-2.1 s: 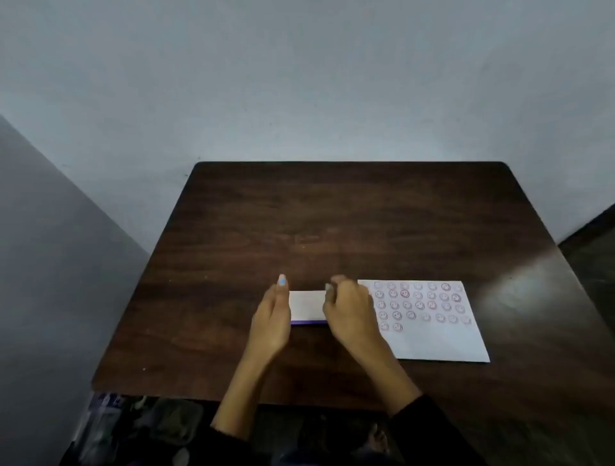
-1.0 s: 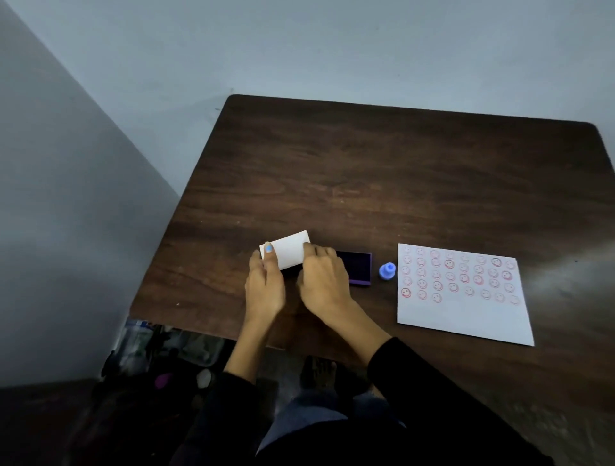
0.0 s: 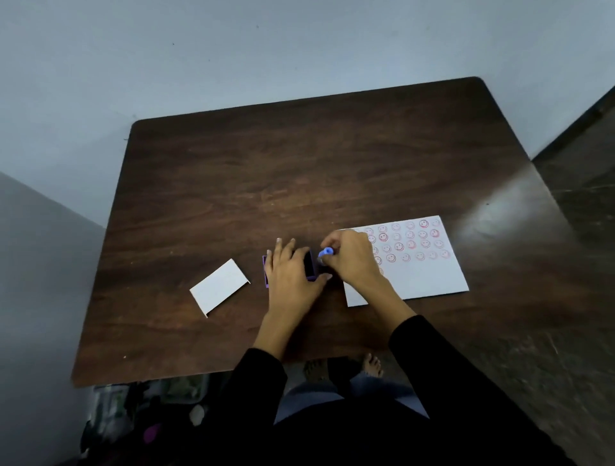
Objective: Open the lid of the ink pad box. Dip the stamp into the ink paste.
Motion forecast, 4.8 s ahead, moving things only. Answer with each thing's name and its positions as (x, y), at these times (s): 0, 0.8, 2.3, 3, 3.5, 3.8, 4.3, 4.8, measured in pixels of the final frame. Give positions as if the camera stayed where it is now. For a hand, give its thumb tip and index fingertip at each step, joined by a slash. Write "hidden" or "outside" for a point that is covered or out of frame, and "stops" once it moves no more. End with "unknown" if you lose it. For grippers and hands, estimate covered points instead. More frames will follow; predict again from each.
small blue stamp: (327, 254) (318, 239) (337, 212) (298, 248) (282, 266) stops
round blue stamp cap: (324, 259) (315, 246) (330, 279) (330, 279) hidden hidden hidden hidden
left hand: (328, 272)/(307, 245) (324, 247)/(311, 241) (320, 282)/(273, 243) (297, 287)/(273, 248) (291, 286)/(273, 247) stops
right hand: (323, 257)/(323, 249) (316, 239)/(315, 228) (343, 211)/(332, 205) (295, 245)/(298, 234) (280, 270)/(275, 255) (287, 267)/(279, 256) (282, 270)/(283, 264) (285, 271)/(279, 260)

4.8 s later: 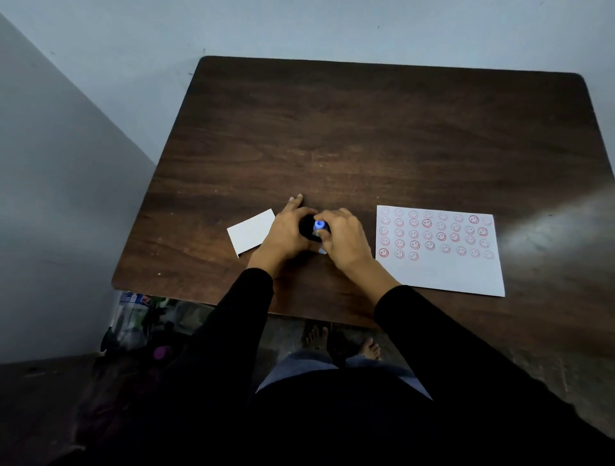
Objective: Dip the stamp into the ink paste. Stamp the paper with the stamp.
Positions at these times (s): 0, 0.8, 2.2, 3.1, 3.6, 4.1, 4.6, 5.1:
small blue stamp: (319, 226) (322, 222) (450, 234) (428, 249) (429, 250) (428, 248) (429, 249) (487, 221)
left hand: (321, 249)/(316, 210) (324, 251)/(317, 208) (396, 262)/(390, 210) stops
right hand: (321, 231)/(318, 220) (320, 228)/(321, 217) (457, 229)/(457, 226) (422, 250)/(433, 240) (421, 250)/(431, 242) (420, 247)/(431, 242) (419, 247)/(430, 243) (476, 213)/(490, 217)

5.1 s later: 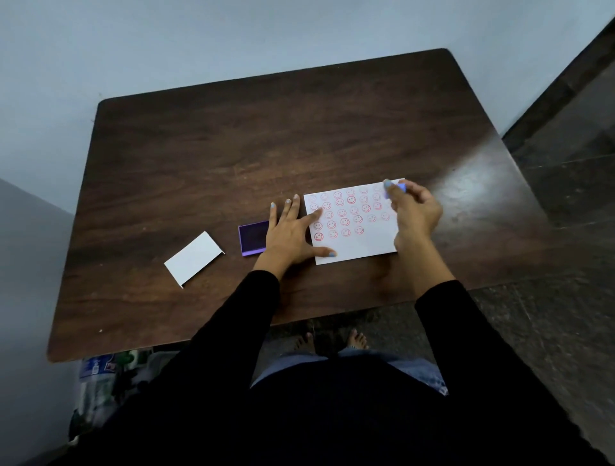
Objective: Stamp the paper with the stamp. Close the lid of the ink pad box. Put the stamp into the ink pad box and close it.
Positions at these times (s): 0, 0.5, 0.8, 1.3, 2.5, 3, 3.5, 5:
white ink pad lid: (193, 258) (193, 258) (193, 258) (193, 258) (193, 258) (193, 258) (193, 258) (194, 246)
small blue stamp: (396, 188) (395, 165) (394, 163) (318, 171) (287, 211) (296, 215) (308, 215) (309, 220)
round blue stamp cap: hidden (300, 248) (299, 246) (285, 211) (281, 217) (290, 220) (304, 219) (308, 225)
left hand: (334, 251)/(318, 205) (302, 260)/(294, 227) (304, 252)/(299, 234) (295, 215)/(284, 199) (284, 223)/(275, 211) (289, 229)/(271, 210) (266, 229)/(265, 215) (169, 265)/(153, 269)
right hand: (384, 184)/(397, 184) (393, 155)/(395, 162) (393, 154)/(394, 160) (316, 167)/(317, 164) (280, 212)/(285, 204) (291, 212)/(299, 208) (301, 209)/(310, 205) (208, 263)/(213, 235)

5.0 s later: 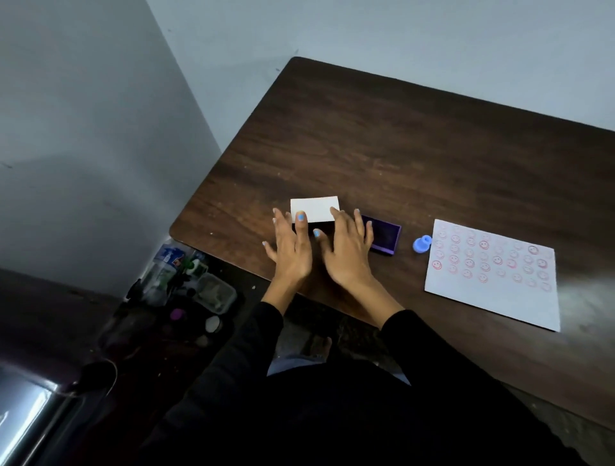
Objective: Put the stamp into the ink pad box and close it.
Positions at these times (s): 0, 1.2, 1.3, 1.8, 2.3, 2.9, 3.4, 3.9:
white ink pad lid: (315, 209) (374, 230) (373, 230) (373, 234) stops
left hand: (298, 214)/(276, 209) (349, 235)/(340, 219) (350, 237)/(343, 220) (357, 248)/(350, 225) (363, 248)/(353, 222) (360, 247)/(352, 230) (362, 250)/(354, 223) (364, 248)/(358, 223)
right hand: (320, 229)/(335, 209) (389, 255)/(393, 243) (386, 256)/(392, 243) (383, 258)/(388, 244) (380, 257)/(392, 239) (381, 258)/(391, 244) (411, 254)/(426, 231) (415, 253)/(429, 228)

